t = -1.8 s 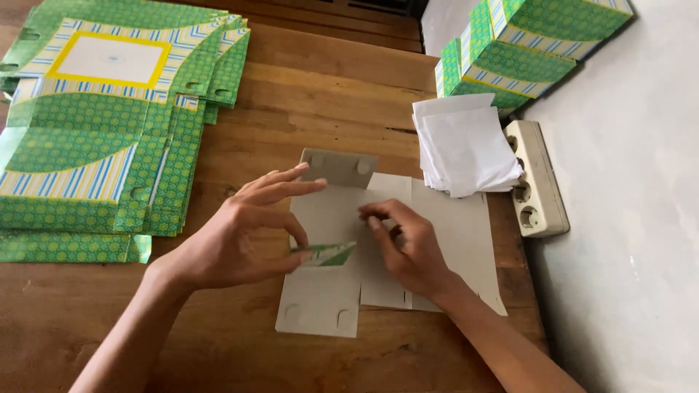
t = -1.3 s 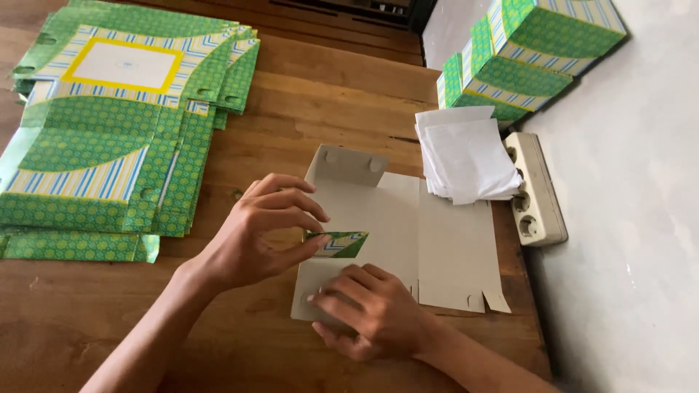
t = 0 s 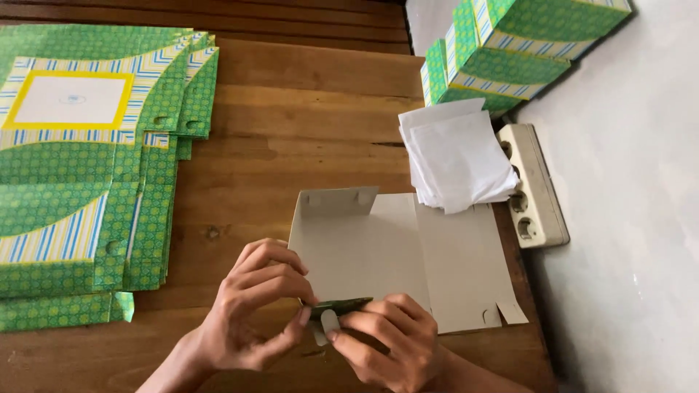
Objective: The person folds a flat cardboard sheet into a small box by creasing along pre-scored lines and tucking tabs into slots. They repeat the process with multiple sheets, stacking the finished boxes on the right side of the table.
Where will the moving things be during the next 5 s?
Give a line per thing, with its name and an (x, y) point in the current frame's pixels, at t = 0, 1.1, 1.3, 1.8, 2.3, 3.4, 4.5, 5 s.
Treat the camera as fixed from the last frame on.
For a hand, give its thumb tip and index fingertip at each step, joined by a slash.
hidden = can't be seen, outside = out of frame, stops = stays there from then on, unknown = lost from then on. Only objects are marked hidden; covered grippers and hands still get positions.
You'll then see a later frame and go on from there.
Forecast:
left hand: (310, 309)/(311, 307) (317, 323)/(323, 317) (317, 325)/(324, 325) (328, 344)/(323, 327) (328, 338)/(324, 338) (294, 321)/(304, 309) (310, 339)/(271, 362) unknown
right hand: (344, 342)/(333, 334) (343, 337)/(335, 329) (341, 331)/(332, 327) (335, 326)/(344, 312) (332, 326)/(343, 327) (342, 349)/(338, 289) (380, 318)/(387, 318) (383, 317)/(377, 311)

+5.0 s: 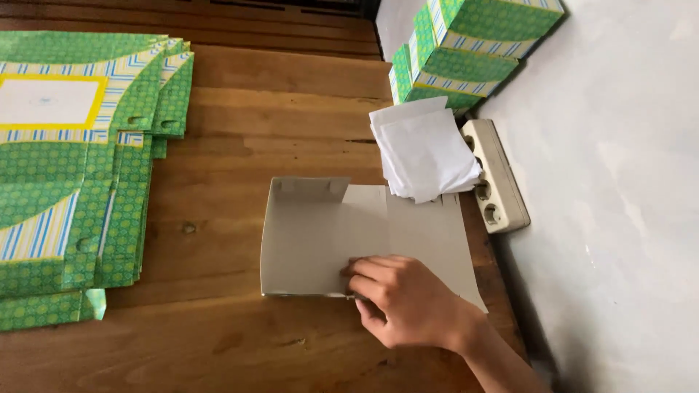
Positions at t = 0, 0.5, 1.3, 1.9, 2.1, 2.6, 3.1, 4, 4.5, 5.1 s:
green patterned cardboard box: (341, 240) (345, 242) (340, 238) (334, 233) (334, 233) (334, 229) (333, 226) (337, 226) stops
right hand: (360, 301)/(354, 296) (383, 311)/(372, 292) (372, 288)/(370, 281) (337, 294)/(340, 290) (337, 297)/(339, 292) (339, 333)/(323, 265) (347, 284)/(335, 268) (350, 279)/(339, 272) (354, 281)/(345, 275) (361, 282)/(353, 280)

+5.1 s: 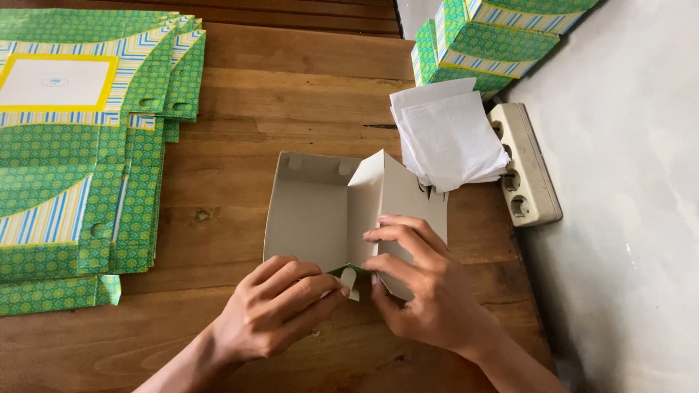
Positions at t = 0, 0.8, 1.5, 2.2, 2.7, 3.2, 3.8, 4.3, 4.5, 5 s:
green patterned cardboard box: (352, 218) (345, 214) (344, 229) (342, 264) (317, 280) (285, 274) (299, 223) (298, 205) (298, 202) (302, 198)
left hand: (328, 294)/(339, 290) (328, 286)/(338, 287) (316, 311)/(339, 294) (291, 297)/(303, 304) (245, 261)/(257, 269) (227, 230)/(269, 216) (313, 334)/(322, 279) (291, 261)/(284, 262) (292, 258)/(287, 255) (282, 256)/(281, 259)
right hand: (374, 274)/(366, 272) (355, 283)/(357, 277) (350, 324)/(349, 319) unknown

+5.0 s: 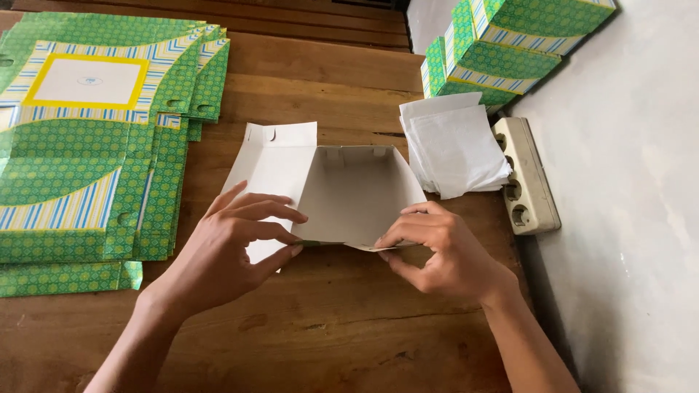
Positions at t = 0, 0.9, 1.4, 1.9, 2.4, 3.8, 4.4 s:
green patterned cardboard box: (319, 196) (322, 210) (315, 210) (317, 211) (320, 213) (330, 217) (332, 223)
left hand: (298, 250)/(297, 253) (333, 268)/(337, 266) (319, 270)/(340, 252) (323, 270)/(338, 267) (323, 275)/(338, 260) (326, 276)/(329, 271) (341, 267)/(332, 281)
right hand: (381, 257)/(380, 253) (354, 285)/(343, 285) (343, 280)/(341, 283) (346, 280)/(340, 282) (347, 277)/(347, 277) (339, 282)/(342, 274) (344, 283)/(347, 278)

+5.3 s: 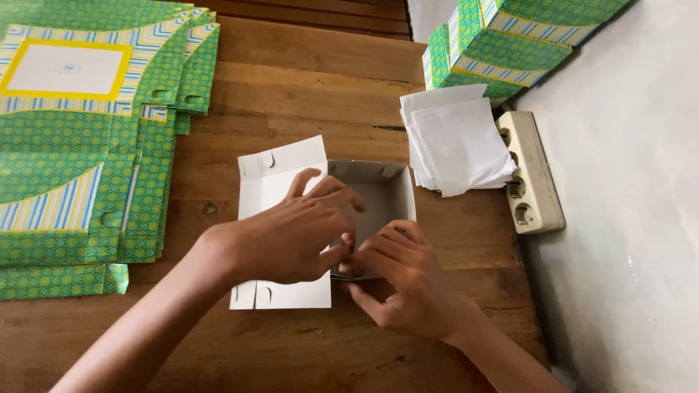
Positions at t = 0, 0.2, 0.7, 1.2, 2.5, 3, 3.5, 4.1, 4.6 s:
green patterned cardboard box: (328, 224) (331, 218) (325, 214) (317, 214) (345, 216) (331, 207) (321, 211) (316, 218) (315, 218)
left hand: (343, 241)/(334, 260) (357, 254)/(341, 245) (336, 283)/(340, 273) (300, 284)/(314, 282) (322, 221)/(314, 201) (438, 245)/(438, 230) (380, 238)/(381, 238) (398, 255)/(392, 253) (398, 256)/(393, 253)
right hand: (348, 277)/(351, 274) (345, 276)/(348, 278) (350, 275)/(355, 276) (414, 206)/(402, 201) (431, 199)/(438, 213) (428, 207)/(423, 199) (425, 236)/(427, 229) (419, 248)/(421, 242) (416, 250)/(421, 249)

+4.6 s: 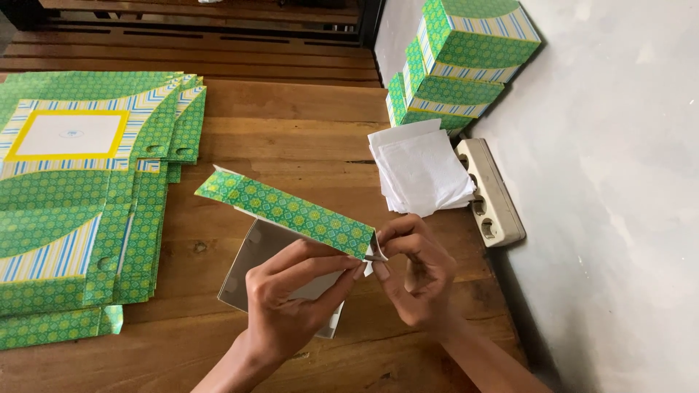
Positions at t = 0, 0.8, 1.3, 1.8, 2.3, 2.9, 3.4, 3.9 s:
green patterned cardboard box: (286, 240) (284, 244) (284, 248) (317, 246) (343, 245) (350, 221) (361, 211) (365, 213)
left hand: (361, 267)/(355, 264) (360, 264)/(355, 265) (356, 267)/(356, 267) (330, 254)/(334, 242) (281, 220)/(262, 202) (341, 268)/(333, 269) (351, 272)/(344, 265) (354, 269)/(347, 264)
right hand: (377, 261)/(381, 260) (376, 258)/(378, 258) (368, 260)/(367, 257) (393, 229)/(401, 216) (417, 200)/(421, 188) (396, 276)/(378, 265) (383, 249)/(390, 243) (380, 256)/(375, 249)

